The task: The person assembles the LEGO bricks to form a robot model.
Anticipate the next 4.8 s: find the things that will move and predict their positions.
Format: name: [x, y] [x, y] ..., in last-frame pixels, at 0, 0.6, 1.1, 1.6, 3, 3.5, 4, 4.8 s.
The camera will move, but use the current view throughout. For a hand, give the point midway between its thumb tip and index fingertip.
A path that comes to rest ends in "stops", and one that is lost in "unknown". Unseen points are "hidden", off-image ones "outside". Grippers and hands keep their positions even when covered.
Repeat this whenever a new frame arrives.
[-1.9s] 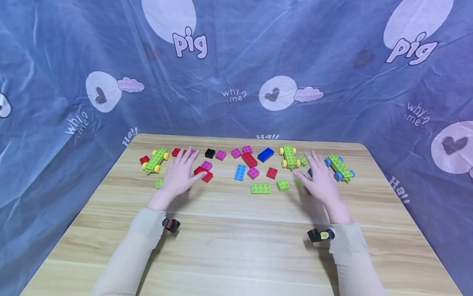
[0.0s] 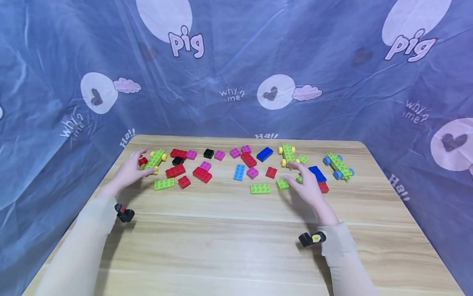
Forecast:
green wheeled base with yellow wheels: [154, 161] [155, 160] [157, 158] [158, 157] [157, 152] [157, 148] [176, 144] [210, 157]
left hand: [152, 160] [156, 163] [158, 158] [159, 156] [157, 151] [158, 145] [176, 142] [213, 156]
right hand: [292, 169] [291, 171] [292, 172] [292, 172] [289, 173] [285, 173] [272, 172] [247, 170]

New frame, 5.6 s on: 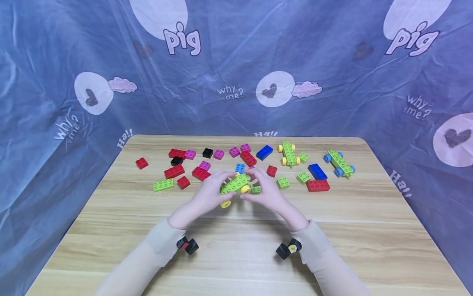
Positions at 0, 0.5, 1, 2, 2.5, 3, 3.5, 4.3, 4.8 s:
green wheeled base with yellow wheels: [234, 185] [237, 195] [237, 202] [236, 208] [234, 210] stops
left hand: [240, 184] [244, 194] [244, 200] [244, 207] [235, 206] [232, 203] [235, 209] stops
right hand: [246, 184] [247, 194] [246, 202] [246, 204] [249, 201] [251, 205] [250, 208] [243, 204] [241, 202]

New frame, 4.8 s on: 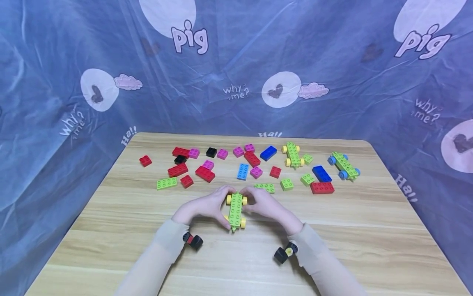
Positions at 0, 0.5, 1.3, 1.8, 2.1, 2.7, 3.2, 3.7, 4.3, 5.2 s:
small pink square brick: [256, 173] [256, 173] [255, 172] [255, 172] [255, 172] [254, 172] [253, 173] [246, 180] [240, 193] [238, 198]
right hand: [245, 202] [249, 197] [260, 176] [260, 173] [259, 172] [259, 173] [256, 174] [248, 182] [242, 195] [241, 200]

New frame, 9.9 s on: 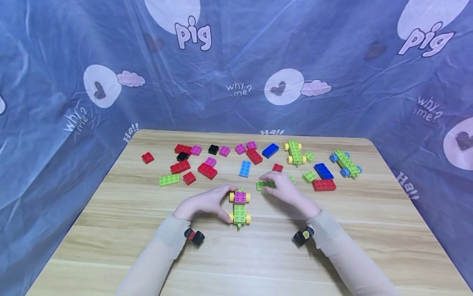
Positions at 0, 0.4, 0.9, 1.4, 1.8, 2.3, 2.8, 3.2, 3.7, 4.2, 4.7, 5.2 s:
flat green rectangular plate: [265, 185] [264, 185] [262, 184] [261, 184] [260, 184] [260, 187] [262, 189] [262, 190] [260, 189] [258, 187] [252, 183] [243, 190]
right hand: [266, 184] [265, 185] [263, 186] [261, 186] [261, 186] [261, 190] [264, 192] [264, 193] [263, 191] [261, 188] [254, 185] [245, 191]

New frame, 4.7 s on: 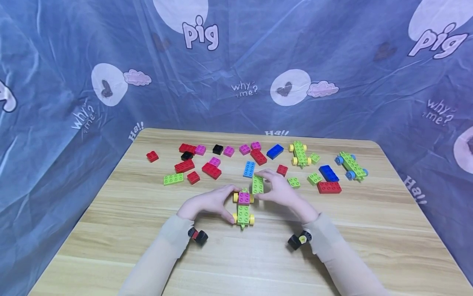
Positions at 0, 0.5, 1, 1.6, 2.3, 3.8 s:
flat green rectangular plate: [257, 185] [248, 192] [245, 195] stops
right hand: [259, 185] [249, 192] [245, 196] stops

